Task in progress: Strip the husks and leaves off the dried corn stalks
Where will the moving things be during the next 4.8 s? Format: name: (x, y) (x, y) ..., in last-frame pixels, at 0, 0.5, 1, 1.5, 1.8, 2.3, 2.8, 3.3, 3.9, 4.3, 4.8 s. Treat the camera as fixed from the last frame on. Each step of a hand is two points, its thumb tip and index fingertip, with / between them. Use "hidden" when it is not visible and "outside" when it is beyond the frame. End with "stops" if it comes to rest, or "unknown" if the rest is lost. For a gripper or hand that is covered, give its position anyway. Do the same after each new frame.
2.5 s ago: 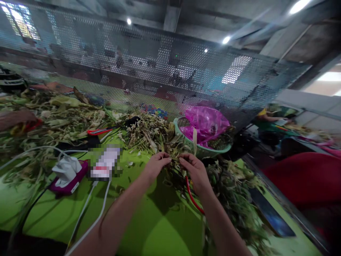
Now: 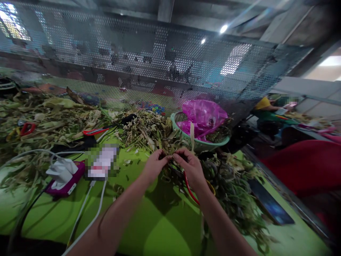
left hand: (173, 156)/(171, 157) (174, 155)/(170, 157) (168, 153)/(165, 156) (167, 153)/(167, 156) (164, 154)/(161, 148) (168, 151)/(161, 146) (167, 158)/(168, 157) (171, 160)/(170, 160) (174, 160)/(174, 157) (173, 160)/(173, 156) (171, 157)/(167, 156)
right hand: (174, 155)/(174, 155) (176, 154)/(177, 156) (169, 160)/(171, 163) (173, 156)/(174, 158) (178, 154)/(179, 155) (172, 157)/(172, 154) (172, 157)/(173, 158) (174, 154)/(174, 153) (175, 155)/(174, 151) (174, 154)/(175, 155) (172, 154)/(174, 157)

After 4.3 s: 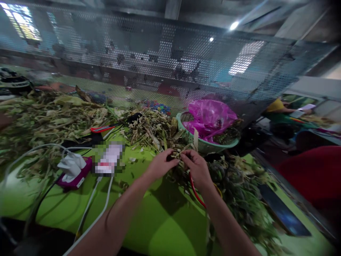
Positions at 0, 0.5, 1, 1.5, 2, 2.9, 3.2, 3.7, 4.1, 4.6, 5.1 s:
left hand: (180, 161)/(180, 156) (178, 158)/(174, 156) (181, 162)/(177, 157) (183, 163)/(178, 160) (178, 156)/(174, 157) (181, 164)/(181, 160) (177, 161)/(179, 165) (177, 162)/(178, 159) (179, 163)/(180, 157) (175, 165)/(181, 163) (173, 164)/(179, 163)
right hand: (181, 154)/(182, 156) (180, 154)/(181, 157) (182, 154)/(183, 154) (184, 154)/(185, 159) (182, 154)/(183, 156) (185, 153)/(185, 154) (185, 152)/(185, 154) (187, 152)/(188, 152) (188, 152)/(190, 154) (187, 152)/(187, 153) (185, 152)/(186, 153)

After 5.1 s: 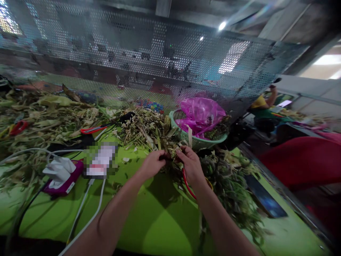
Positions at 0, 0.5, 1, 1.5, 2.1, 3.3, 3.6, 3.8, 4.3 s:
left hand: (166, 162)/(171, 160) (169, 158)/(170, 156) (169, 160)/(168, 157) (171, 158)/(169, 153) (172, 157)/(169, 155) (169, 153)/(169, 152) stops
right hand: (176, 149)/(178, 150) (177, 149)/(179, 149) (180, 148)/(183, 149) (176, 150)/(178, 151) (175, 150)/(176, 152) (170, 154)/(171, 157) (171, 153)/(172, 156) (170, 154)/(171, 157) (173, 152)/(173, 152)

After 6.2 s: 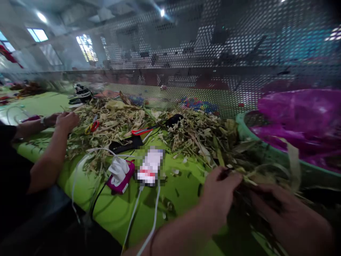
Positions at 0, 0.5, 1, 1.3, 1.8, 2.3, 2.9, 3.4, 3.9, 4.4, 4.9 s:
dried leafy corn stalk: (245, 186) (251, 188) (254, 189) (239, 182) (234, 178) (227, 178) (228, 177) (229, 178) (225, 177) (224, 180) (224, 172)
left hand: (242, 177)/(243, 174) (241, 176)/(237, 170) (257, 177)/(244, 171) (253, 178)/(244, 176) (257, 183)/(246, 177) (246, 177)/(235, 173) (240, 172)/(232, 169) (241, 172)/(230, 171) (235, 167)/(224, 164) (224, 159)/(213, 156) (234, 167)/(226, 164)

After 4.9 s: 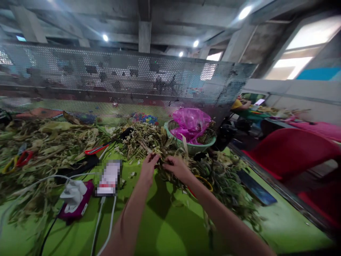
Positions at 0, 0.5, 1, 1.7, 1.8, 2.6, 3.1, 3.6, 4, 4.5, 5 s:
dried leafy corn stalk: (162, 161) (173, 167) stops
narrow pale husk strip: (185, 144) (185, 144) (185, 144) (185, 144) (185, 144) (185, 144) (183, 143) (171, 149) (170, 152) (143, 140) (150, 140)
right hand: (162, 164)/(165, 165) (171, 128)/(171, 127) (212, 111)/(208, 111) (213, 117)/(214, 110) (214, 116)/(214, 109) (192, 144)/(194, 148) (185, 153)/(186, 154) (181, 157)/(179, 156) (185, 152)/(183, 153) (194, 147)/(194, 145) (187, 153)/(189, 155)

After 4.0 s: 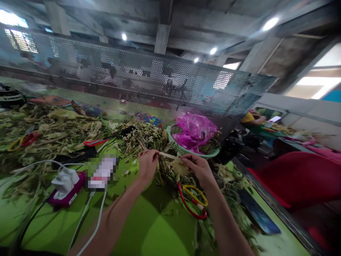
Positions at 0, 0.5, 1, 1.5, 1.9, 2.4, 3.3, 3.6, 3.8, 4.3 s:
narrow pale husk strip: (168, 156) (143, 139) (150, 141) (148, 142) hidden hidden hidden hidden hidden hidden
rounded pale husk piece: (179, 168) (179, 168) (180, 165) (190, 154) stops
long yellow-green corn leaf: hidden (157, 158) (157, 158) (155, 151) (163, 155) (169, 156) (168, 156) (166, 156) (168, 154) (166, 153)
left hand: (157, 154)/(160, 154) (143, 148)/(145, 148) (151, 154)/(150, 149) (153, 158)/(153, 160) (160, 155)/(159, 158) (167, 158)/(166, 161) (166, 158)/(167, 158) (164, 156)/(164, 158) (171, 162)/(171, 160) (171, 163)/(168, 159)
right hand: (183, 159)/(181, 159) (194, 155)/(194, 153) (185, 160)/(187, 162) (194, 155)/(196, 150) (175, 161)/(175, 159) (172, 161)/(174, 164) (173, 159)/(175, 163) (171, 160)/(173, 163) stops

